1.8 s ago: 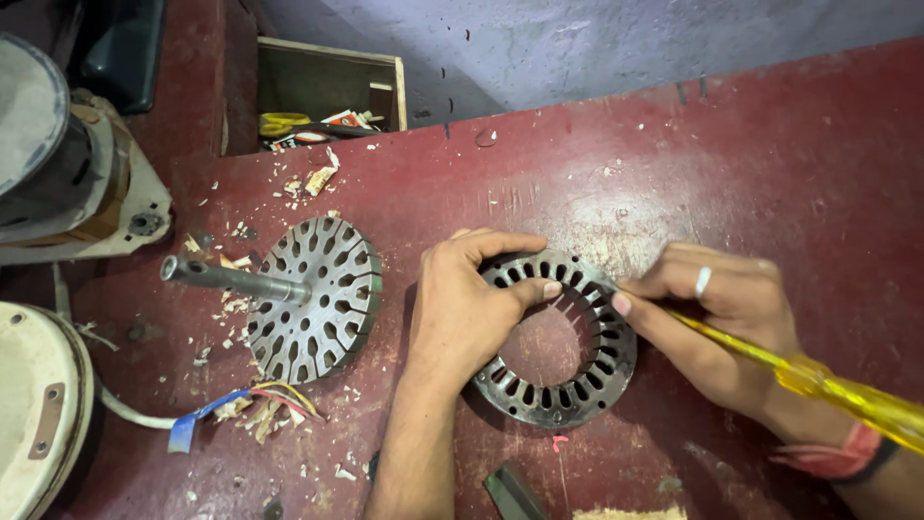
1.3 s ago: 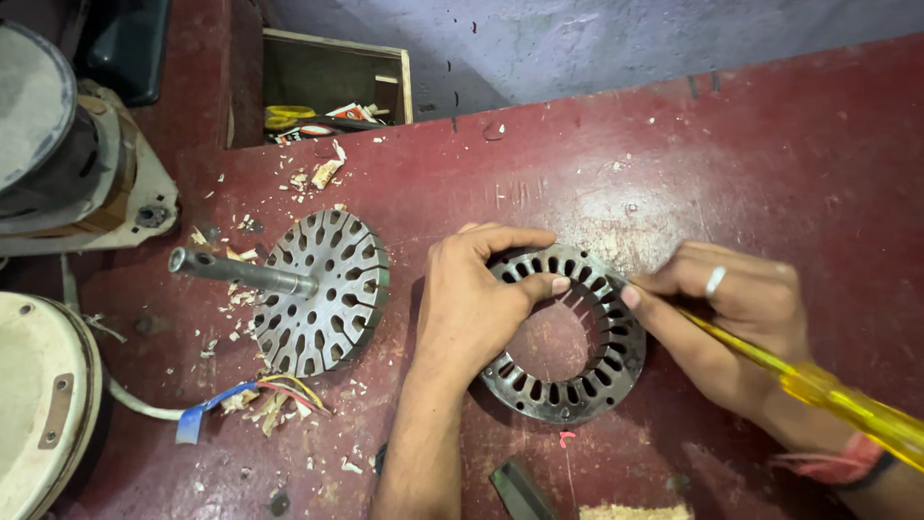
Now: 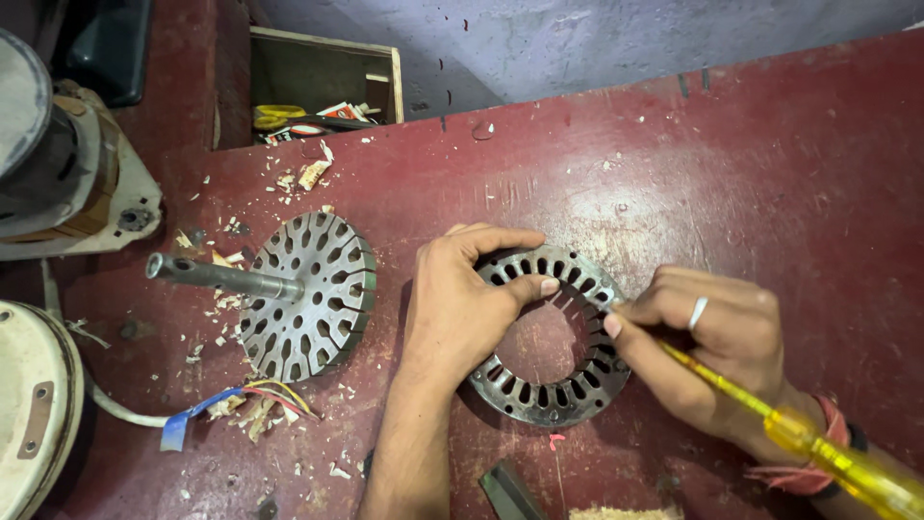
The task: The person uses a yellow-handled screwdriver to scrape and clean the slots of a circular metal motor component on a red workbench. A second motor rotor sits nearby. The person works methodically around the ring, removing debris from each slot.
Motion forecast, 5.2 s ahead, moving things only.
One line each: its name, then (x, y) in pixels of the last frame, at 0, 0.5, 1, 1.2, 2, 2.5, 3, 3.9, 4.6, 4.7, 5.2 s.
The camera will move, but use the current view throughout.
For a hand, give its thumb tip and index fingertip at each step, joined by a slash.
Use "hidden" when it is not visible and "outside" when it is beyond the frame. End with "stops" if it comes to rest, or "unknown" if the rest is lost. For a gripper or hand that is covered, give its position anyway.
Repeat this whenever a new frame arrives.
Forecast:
yellow-handled screwdriver: (765, 412) (765, 409) (768, 410) (769, 406) (756, 418) (776, 412) (762, 410) (769, 412) (773, 403) (783, 389) (787, 377)
right hand: (620, 320)/(631, 328) (619, 317)/(627, 324) (616, 320)/(627, 327) (630, 309)/(635, 318) (616, 317)/(626, 325) (631, 310)/(637, 315) (627, 304)/(634, 309) (615, 318)/(626, 320) (615, 320)/(624, 321) (626, 298)/(636, 302) (626, 302)/(631, 307)

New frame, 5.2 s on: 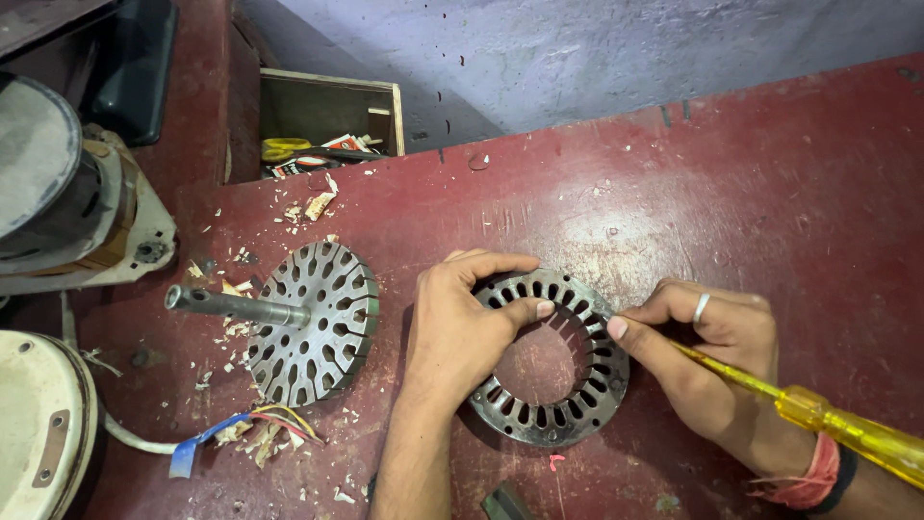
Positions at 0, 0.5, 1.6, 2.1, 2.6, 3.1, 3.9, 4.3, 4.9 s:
yellow-handled screwdriver: (778, 394) (773, 394) (766, 402) (810, 366) (793, 437) (785, 435) (778, 416) (786, 438) (783, 440)
right hand: (620, 323)/(626, 327) (611, 337)/(621, 341) (608, 340)/(614, 341) (645, 320)/(647, 320) (631, 333)/(651, 347) (628, 337)/(647, 355) (626, 329)/(638, 335) (626, 334)/(643, 348) (625, 337)/(643, 348)

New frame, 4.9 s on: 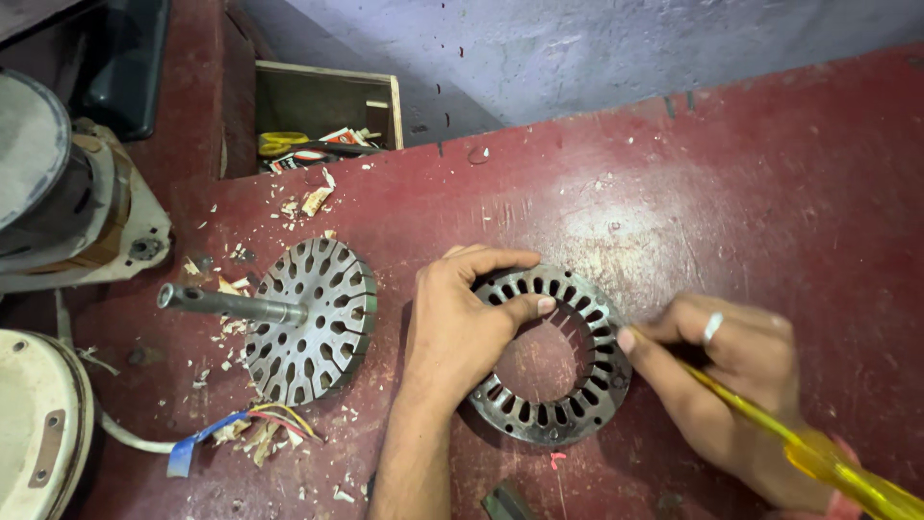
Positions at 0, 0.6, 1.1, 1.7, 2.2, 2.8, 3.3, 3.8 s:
yellow-handled screwdriver: (787, 436) (790, 430) (789, 414) (791, 421) (785, 443) (786, 445) (785, 445) (779, 452)
right hand: (627, 332)/(645, 343) (628, 326)/(647, 340) (627, 320)/(643, 329) (635, 324)/(646, 331) (633, 332)/(644, 351) (618, 345)/(636, 357) stops

